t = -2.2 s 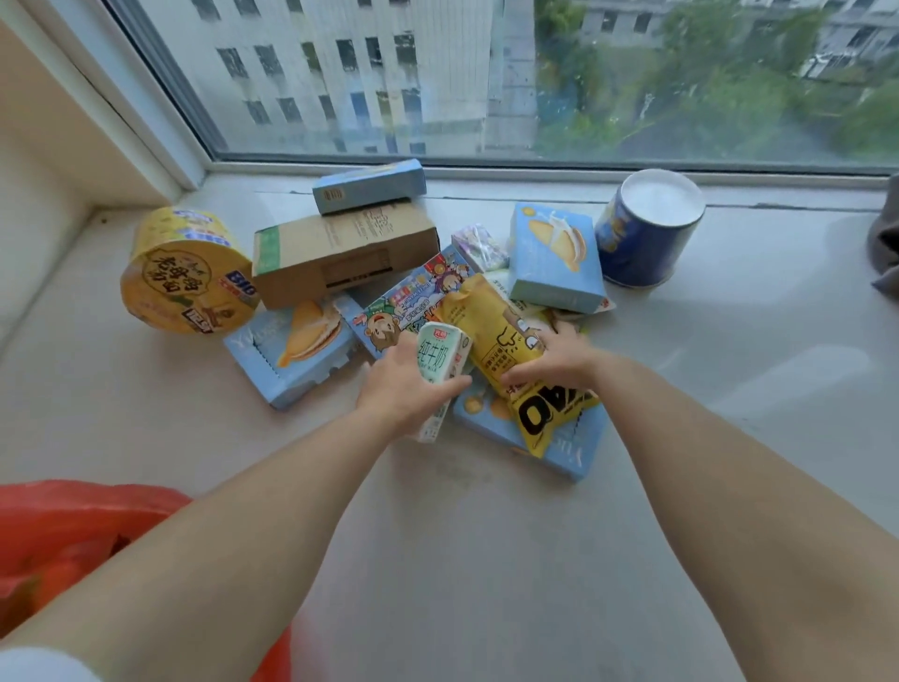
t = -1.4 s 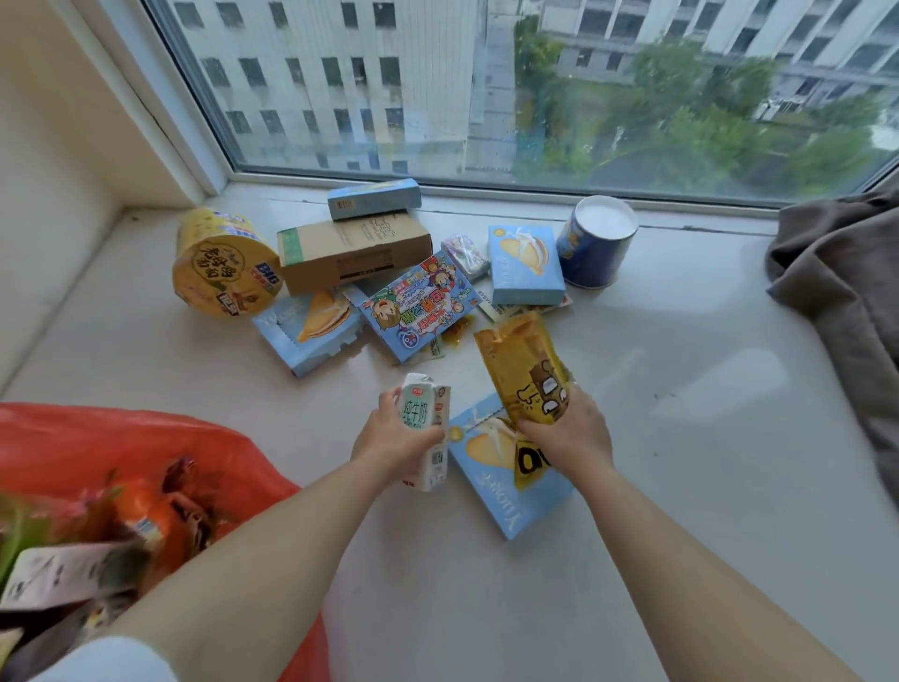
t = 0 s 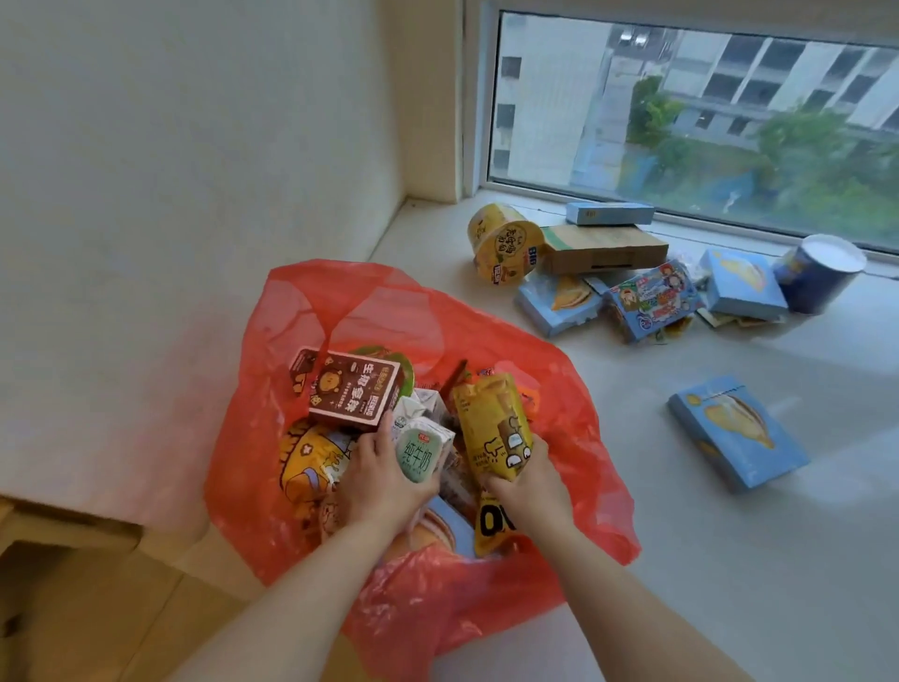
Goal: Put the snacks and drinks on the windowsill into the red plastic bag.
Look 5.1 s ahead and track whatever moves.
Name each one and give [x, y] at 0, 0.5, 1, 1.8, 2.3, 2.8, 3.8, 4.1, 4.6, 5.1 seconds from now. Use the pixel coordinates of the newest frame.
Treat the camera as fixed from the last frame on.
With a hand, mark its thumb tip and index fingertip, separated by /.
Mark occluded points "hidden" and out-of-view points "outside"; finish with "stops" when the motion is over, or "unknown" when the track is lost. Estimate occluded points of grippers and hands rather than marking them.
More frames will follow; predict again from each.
white and green milk carton: [420, 453] [419, 445] [403, 469] stops
yellow snack bag: [493, 447] [470, 448] [481, 437] [451, 415] stops
light blue Yuogee biscuit box: [737, 432] [737, 432] [737, 432] [737, 432] [722, 425] [721, 437] [740, 276] [715, 286] [719, 302] [740, 334]
light blue Yuogee biscuit box: [743, 283] [743, 283] [743, 283] [743, 283] [743, 283] [743, 283] [743, 283] [743, 283] [755, 272] [782, 295]
blue cartoon candy box: [653, 298] [653, 298] [653, 298] [653, 298] [653, 298] [663, 298] [638, 224] [653, 272] [672, 275] [652, 341]
red plastic bag: [414, 457] [414, 457] [397, 453] [354, 424] stops
left hand: [440, 464]/[380, 404] [438, 451]/[376, 391] [523, 470]/[518, 441] [668, 380]/[656, 360] [654, 361]/[644, 341] [660, 311]/[641, 277] [634, 218]/[609, 234] [651, 260]/[615, 262] [668, 274]/[650, 279] [651, 338]/[631, 344]
right hand: [482, 471]/[521, 435] [457, 445]/[489, 405] [601, 456]/[604, 469] [742, 439]/[738, 441] [708, 440]/[762, 393] [713, 413]/[754, 400] [761, 257]/[771, 287] [733, 273]/[754, 293] [730, 298]/[733, 304] [755, 327]/[751, 322]

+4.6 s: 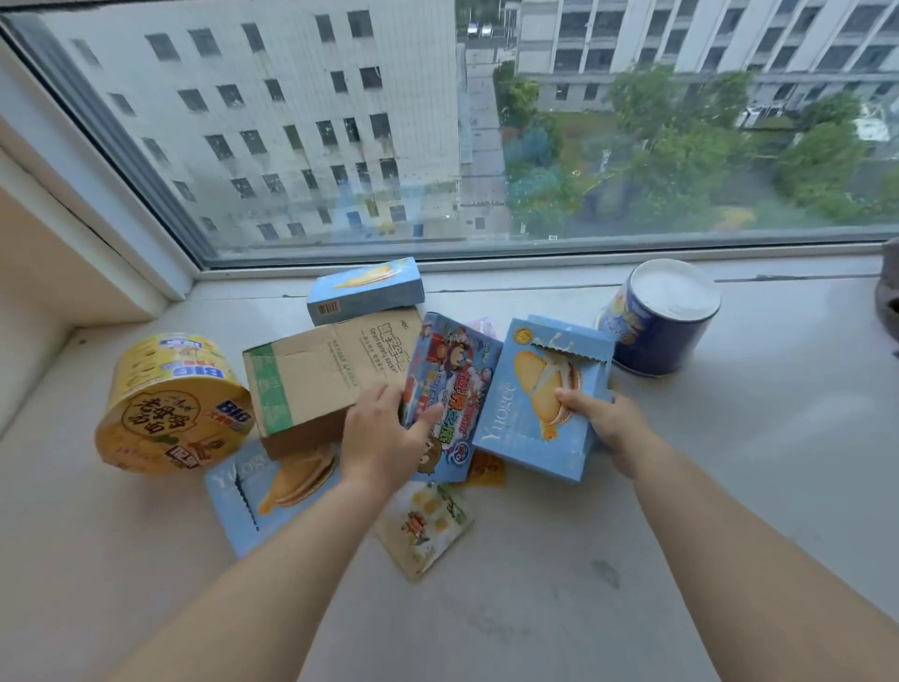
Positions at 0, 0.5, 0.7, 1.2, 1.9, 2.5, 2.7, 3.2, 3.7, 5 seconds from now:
light blue Yuogee biscuit box: [542, 399] [575, 463] [601, 487] outside hidden outside outside outside outside outside
light blue Yuogee biscuit box: [576, 345] [614, 388] [646, 416] [629, 624] outside outside outside outside outside outside
blue cartoon candy box: [449, 397] [453, 500] [459, 510] [435, 544] outside outside outside outside outside [181, 642]
left hand: [437, 401]/[417, 411] [442, 514]/[425, 519] [456, 532]/[443, 540] [423, 649]/[386, 644] unknown
right hand: [552, 398]/[563, 396] [590, 455]/[585, 438] [614, 492]/[600, 468] outside/[676, 650] unknown

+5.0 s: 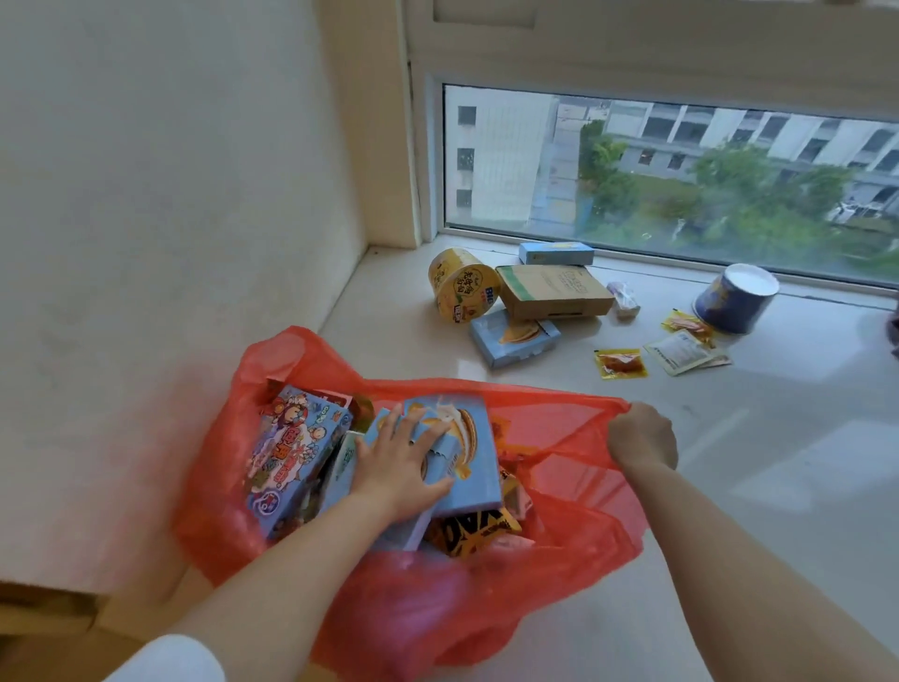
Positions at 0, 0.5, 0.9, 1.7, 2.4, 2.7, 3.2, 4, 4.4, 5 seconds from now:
light blue Yuogee biscuit box: [410, 485] [550, 493] [562, 525] stops
light blue Yuogee biscuit box: [458, 447] [605, 458] [621, 444] stops
red plastic bag: [414, 499] [556, 501] [576, 494] [561, 477] stops
small yellow-orange snack packet: [621, 363] [621, 363] [621, 363] [616, 365] [640, 337] [641, 303] [627, 310] [625, 348] [642, 323] [635, 322]
small purple and white pack: [624, 300] [624, 300] [624, 300] [624, 300] [624, 300] [626, 297] [631, 293] [633, 328] [645, 301] [637, 303]
bunch of white sachets: [683, 353] [683, 353] [683, 353] [683, 353] [680, 364] [688, 367] [680, 367] [669, 374] [714, 336] [670, 381]
left hand: [454, 472]/[448, 417] [616, 498]/[607, 444] [568, 385]/[588, 349] [605, 344]/[593, 340] [649, 324]/[637, 321] [656, 292]/[640, 299] [633, 311]/[615, 280] [633, 346]/[623, 337] [655, 324]/[635, 306] [647, 325]/[624, 307]
right hand: [638, 423]/[630, 426] [827, 455]/[809, 454] [725, 386]/[739, 382] [636, 348]/[637, 352] [673, 354]/[716, 343] [685, 358]/[711, 352] [683, 369]/[698, 357] [681, 368]/[686, 371] [724, 335]/[734, 337] [679, 377]/[692, 388]

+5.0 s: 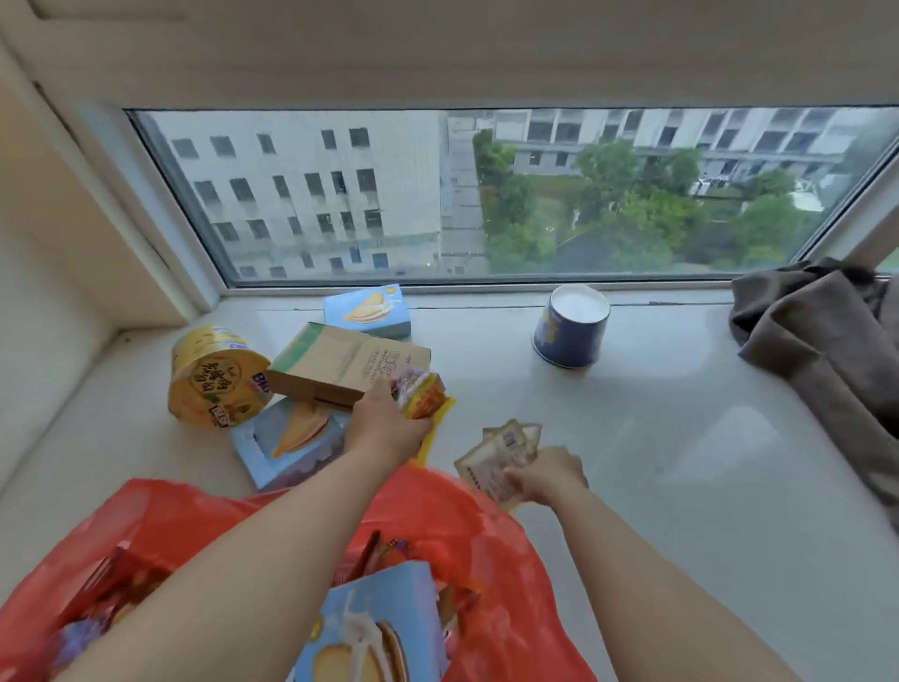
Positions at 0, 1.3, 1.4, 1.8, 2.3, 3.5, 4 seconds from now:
small yellow-orange snack packet: [428, 402] [281, 475] [218, 540] [189, 680] outside outside outside
small purple and white pack: [409, 387] [271, 432] [220, 489] [180, 634] [213, 640] [147, 678] [147, 678]
bunch of white sachets: [499, 461] [427, 412] [363, 456] [259, 595] [319, 617] [330, 599] [330, 599]
left hand: [430, 415]/[404, 389] [318, 467]/[267, 396] [261, 527]/[220, 445] outside/[189, 581] outside/[207, 577] outside [159, 401]/[164, 367]
right hand: [500, 462]/[525, 465] [443, 436]/[461, 397] [384, 476]/[394, 472] [306, 619]/[299, 591] [374, 620]/[364, 583] [196, 517]/[194, 479] [260, 428]/[271, 400]

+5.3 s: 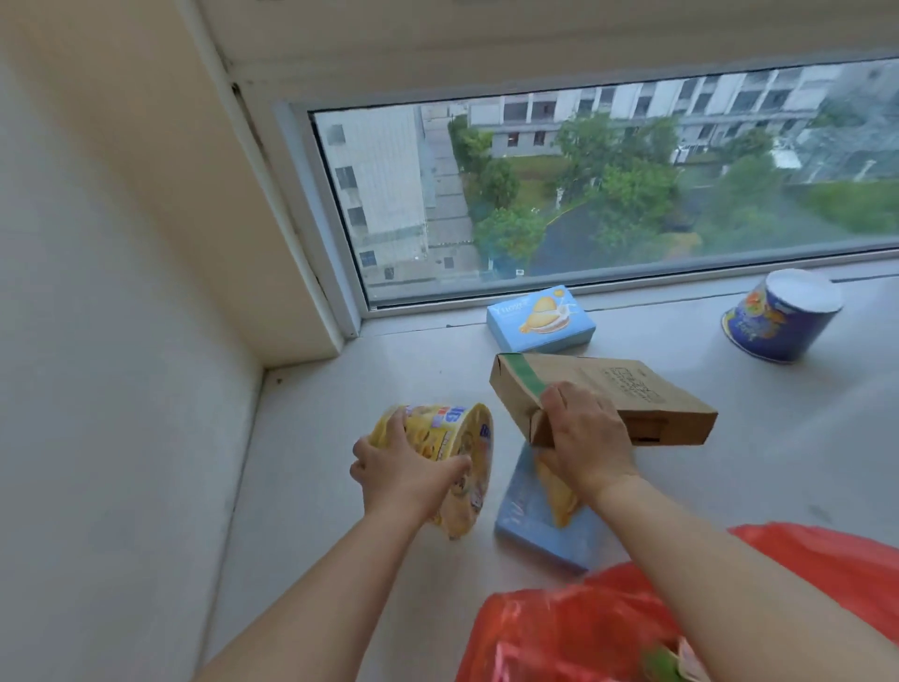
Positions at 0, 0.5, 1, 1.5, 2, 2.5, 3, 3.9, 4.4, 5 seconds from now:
red plastic bag: [674, 612] [674, 612] [674, 612] [674, 612] [674, 612] [674, 612] [617, 674] [632, 676] outside outside
yellow instant noodle cup: [438, 461] [543, 450] outside outside outside outside outside outside outside outside
brown cardboard box with green stripe: [604, 399] [822, 472] outside outside outside outside outside outside outside outside
left hand: [464, 453]/[399, 402] [617, 503]/[455, 388] outside outside outside outside outside outside outside outside
right hand: [550, 458]/[551, 417] outside outside outside outside outside unknown

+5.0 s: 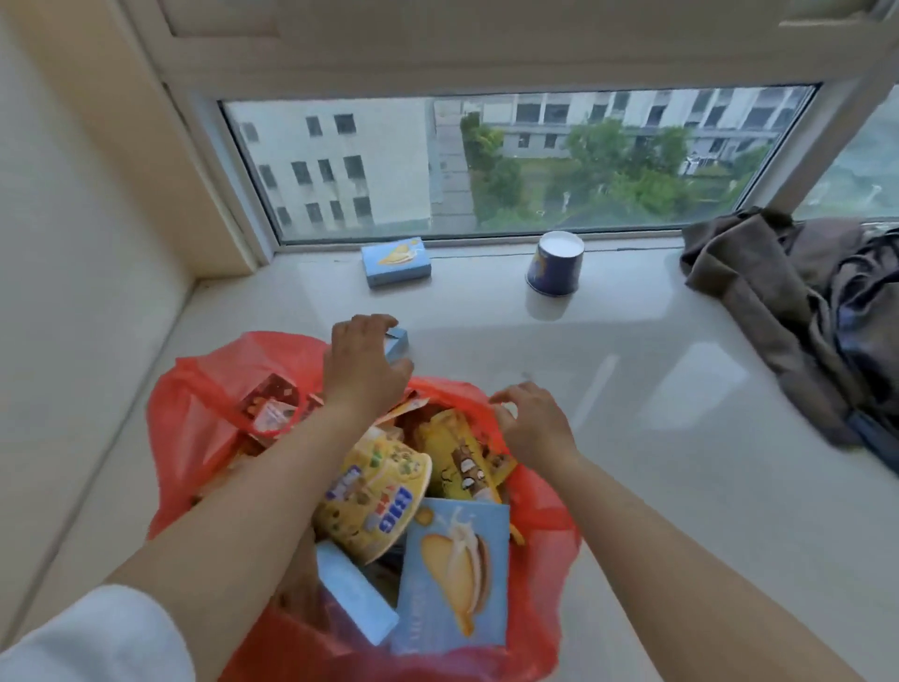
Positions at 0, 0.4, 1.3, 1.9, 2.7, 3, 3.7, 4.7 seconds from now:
light blue Yuogee biscuit box: [395, 343] [395, 343] [363, 328] [363, 326] [363, 323] [359, 322] [394, 293] [362, 428]
light blue Yuogee biscuit box: [396, 262] [396, 262] [396, 262] [393, 260] [397, 263] [417, 283] [486, 304] [507, 398]
left hand: [398, 354]/[389, 318] [413, 329]/[396, 307] [391, 333]/[367, 296] [388, 331]/[368, 293] [387, 328]/[367, 289] [385, 328]/[365, 290] [427, 294]/[391, 245] [402, 447]/[387, 379]
right hand: [494, 403]/[488, 401] [510, 336]/[503, 342] [424, 295]/[422, 281] [399, 284]/[398, 257] [391, 284]/[383, 244] [412, 298]/[409, 258] [469, 305]/[502, 276] [487, 395]/[511, 361]

